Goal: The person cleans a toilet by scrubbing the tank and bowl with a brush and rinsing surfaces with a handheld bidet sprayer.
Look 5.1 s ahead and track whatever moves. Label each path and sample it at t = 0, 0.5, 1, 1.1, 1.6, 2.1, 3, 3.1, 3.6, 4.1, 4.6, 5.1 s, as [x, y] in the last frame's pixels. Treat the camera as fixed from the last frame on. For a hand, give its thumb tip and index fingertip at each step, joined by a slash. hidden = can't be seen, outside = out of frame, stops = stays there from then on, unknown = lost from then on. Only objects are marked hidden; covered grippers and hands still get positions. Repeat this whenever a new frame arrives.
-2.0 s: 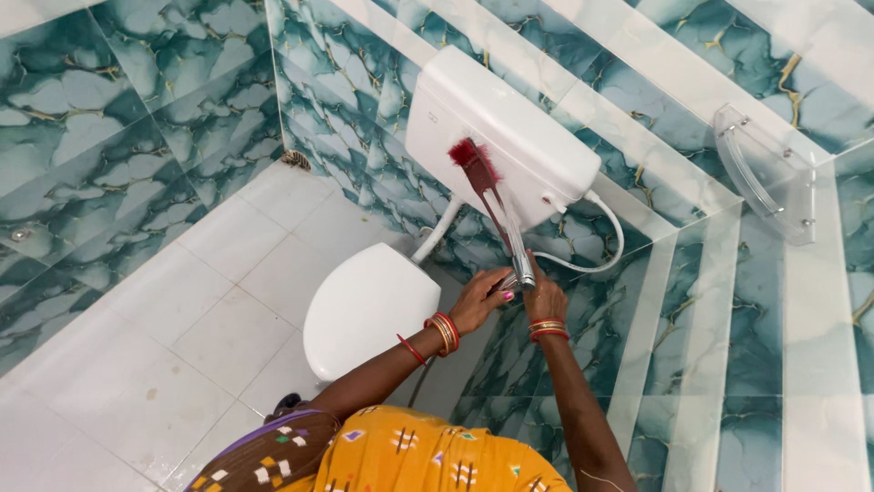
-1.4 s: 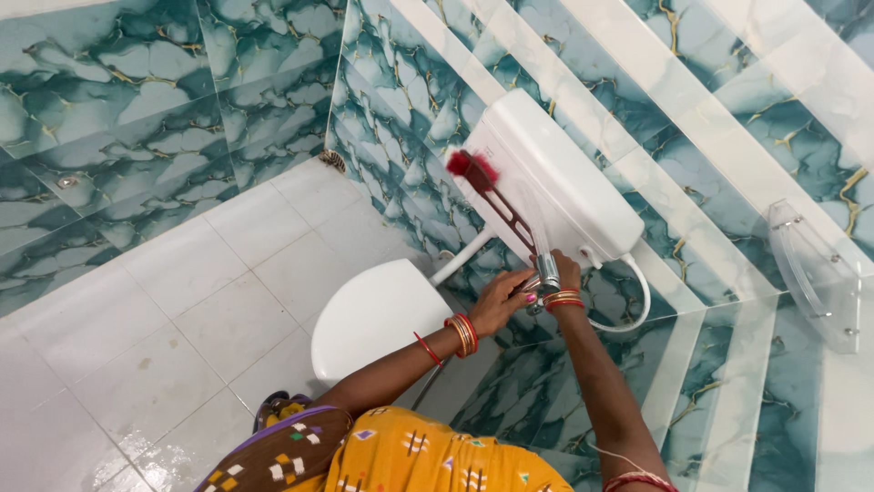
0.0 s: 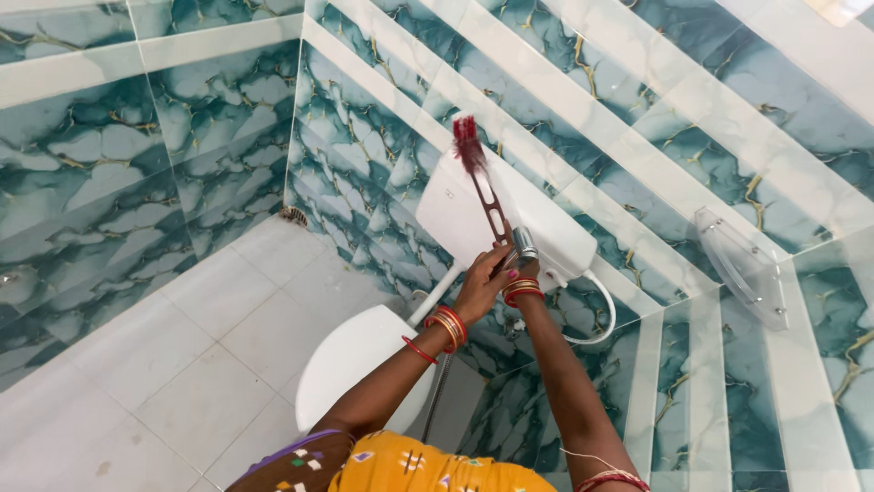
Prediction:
red toilet brush: [485, 189] [528, 213] [559, 259] [589, 270] [582, 295] [586, 336] [519, 355] [515, 351] [511, 325] [532, 287] [511, 233] [490, 209]
chrome handheld bidet sprayer: [520, 250] [552, 293] [581, 346] [585, 355] [590, 377] [590, 398] [568, 406] [559, 400] [531, 380] [518, 345] [499, 282] [436, 248]
left hand: [513, 271]/[510, 245] [543, 311]/[544, 285] [569, 363]/[573, 336] [572, 373]/[578, 345] [576, 391]/[581, 363] [575, 412]/[582, 384] [556, 424]/[560, 397] [544, 415]/[548, 387] [521, 398]/[524, 374] [512, 365]/[509, 341] [490, 301]/[493, 277] [432, 269]/[438, 248]
right hand: [500, 249]/[510, 228] [529, 267]/[540, 257] [567, 332]/[572, 328] [574, 342]/[576, 340] [561, 381]/[565, 383] [542, 389]/[545, 393] [525, 401]/[518, 397] [529, 393]/[517, 391] [534, 371]/[528, 372] [520, 385]/[532, 357] [495, 314]/[517, 292] [476, 273]/[500, 247]

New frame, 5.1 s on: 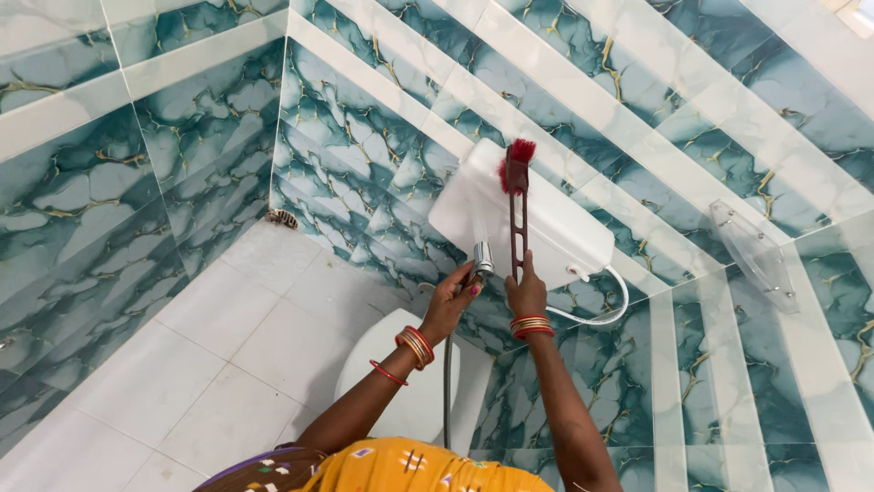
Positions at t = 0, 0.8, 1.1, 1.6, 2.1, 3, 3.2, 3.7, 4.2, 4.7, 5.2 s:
red toilet brush: [519, 210] [456, 210] [456, 215] [523, 255] [568, 281] [576, 299] [613, 321] [562, 361] [559, 363] [610, 375] [639, 322]
chrome handheld bidet sprayer: [479, 262] [436, 274] [444, 284] [481, 309] [581, 374] [612, 395] [611, 400] [609, 419] [601, 394] [580, 354] [607, 354]
left hand: [479, 286]/[480, 260] [433, 292]/[436, 270] [442, 303]/[445, 281] [476, 327]/[476, 305] [572, 392]/[574, 365] [604, 414]/[604, 386] [603, 418]/[603, 388] [601, 435]/[601, 408] [595, 418]/[590, 386] [583, 374]/[574, 350] [605, 376]/[598, 349]
right hand: [508, 278]/[531, 249] [480, 276]/[481, 246] [481, 285]/[479, 253] [527, 339]/[543, 309] [555, 368]/[563, 359] [561, 386]/[559, 390] [566, 394]/[574, 388] [548, 409]/[545, 412] [560, 429]/[554, 427] [597, 452]/[588, 419] [617, 398]/[641, 375]

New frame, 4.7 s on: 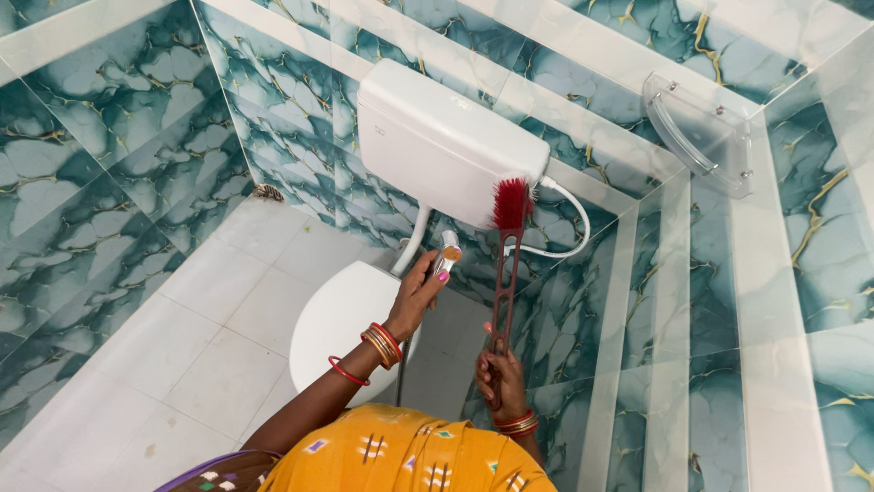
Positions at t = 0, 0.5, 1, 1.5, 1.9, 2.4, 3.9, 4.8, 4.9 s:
red toilet brush: [507, 276] [542, 217] [481, 174] [480, 148] [447, 120] [414, 139] [361, 343] [340, 321] [353, 317]
chrome handheld bidet sprayer: [447, 254] [469, 249] [505, 239] [480, 218] [436, 189] [419, 214] [361, 349] [331, 345] [340, 351]
left hand: [443, 273]/[447, 253] [462, 270]/[464, 246] [491, 258]/[496, 229] [469, 240]/[473, 217] [428, 212]/[435, 188] [407, 234]/[414, 209] [351, 364]/[355, 347] [322, 362]/[325, 347] [331, 365]/[334, 351]
right hand: [490, 354]/[488, 325] [524, 300]/[551, 273] [485, 257]/[497, 269] [486, 239]/[493, 245] [456, 198]/[464, 204] [442, 234]/[454, 194] [368, 406]/[385, 382] [364, 373]/[370, 346] [366, 375]/[372, 348]

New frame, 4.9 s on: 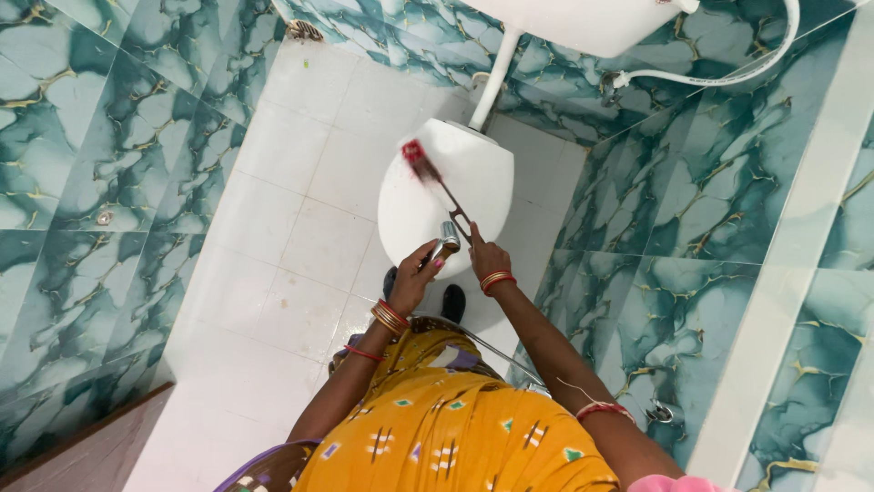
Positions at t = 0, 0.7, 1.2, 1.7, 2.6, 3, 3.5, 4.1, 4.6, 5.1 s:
red toilet brush: [444, 194] [486, 208] [475, 178] [464, 209] [474, 286] [465, 332] [467, 343] [485, 319] [485, 286] [460, 272]
chrome handheld bidet sprayer: [447, 242] [487, 255] [493, 230] [487, 248] [464, 345] [460, 380] [460, 381] [467, 345] [473, 317] [481, 298]
left hand: [441, 259]/[439, 241] [478, 270]/[478, 250] [483, 249]/[483, 228] [477, 266]/[478, 247] [453, 358]/[461, 338] [450, 394]/[456, 371] [451, 394]/[454, 374] [463, 358]/[463, 342] [470, 339]/[467, 316] [475, 318]/[472, 295]
right hand: [469, 254]/[471, 224] [499, 276]/[507, 250] [475, 243]/[477, 217] [492, 270]/[499, 244] [464, 354]/[484, 338] [460, 396]/[480, 370] [469, 409]/[489, 383] [504, 381]/[517, 351] [505, 350]/[515, 321] [498, 328]/[501, 297]

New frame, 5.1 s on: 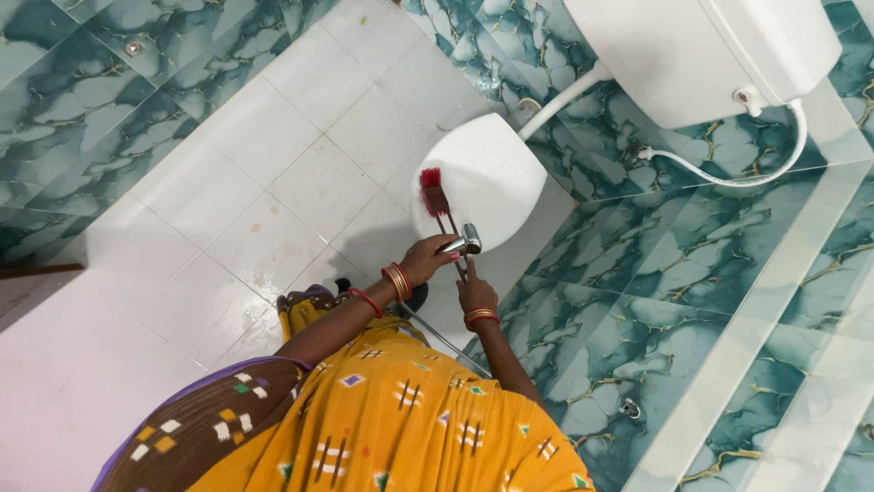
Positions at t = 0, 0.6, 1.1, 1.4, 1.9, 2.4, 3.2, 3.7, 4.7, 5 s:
red toilet brush: [445, 221] [461, 190] [483, 155] [485, 155] [509, 183] [477, 195] [468, 246] [447, 261] [439, 275] [422, 289]
chrome handheld bidet sprayer: [466, 242] [485, 223] [499, 213] [504, 215] [507, 235] [503, 257] [491, 313] [484, 325] [453, 320] [430, 314]
left hand: [455, 255]/[457, 238] [476, 237]/[476, 217] [490, 226]/[494, 207] [493, 226]/[497, 209] [495, 244]/[503, 227] [491, 269]/[499, 255] [479, 324]/[484, 305] [474, 339]/[477, 320] [439, 337]/[444, 314] [418, 327]/[426, 316]
right hand: [458, 282]/[470, 258] [477, 248]/[485, 243] [480, 210]/[484, 221] [487, 215]/[491, 221] [484, 236]/[493, 229] [477, 244]/[490, 224] [482, 294]/[481, 277] [469, 308]/[472, 291] [451, 321]/[452, 337] [435, 334]/[429, 334]

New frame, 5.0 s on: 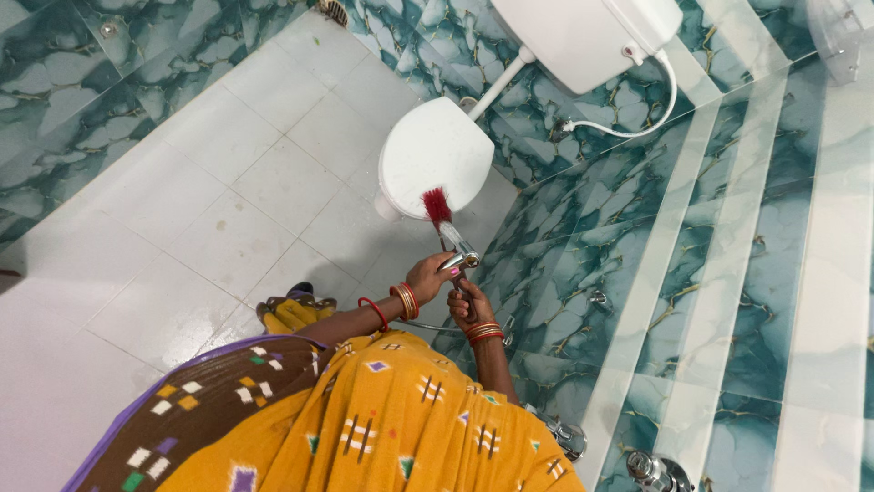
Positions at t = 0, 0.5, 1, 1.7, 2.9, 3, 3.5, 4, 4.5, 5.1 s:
red toilet brush: [448, 243] [447, 250] [446, 252] [446, 255] [466, 275] [466, 278] [456, 296] [451, 332] stops
chrome handheld bidet sprayer: [463, 257] [459, 230] [449, 235] [444, 232] [451, 250] [450, 254] [460, 318] [451, 313] [440, 300] [438, 339]
left hand: [455, 269]/[458, 262] [452, 240]/[455, 231] [443, 244]/[444, 234] [437, 242]/[436, 231] [442, 260]/[443, 251] [443, 262]/[443, 254] [444, 325]/[453, 313] [435, 324]/[443, 303] [425, 311]/[429, 290] [426, 347]/[431, 329]
right hand: [465, 281]/[459, 283] [462, 282]/[447, 277] [459, 280]/[446, 276] [458, 281]/[445, 279] [471, 301]/[468, 312] [471, 308]/[468, 317] [460, 344]/[449, 337] [452, 373]/[440, 366] [447, 378]/[436, 369] [447, 380]/[438, 374]

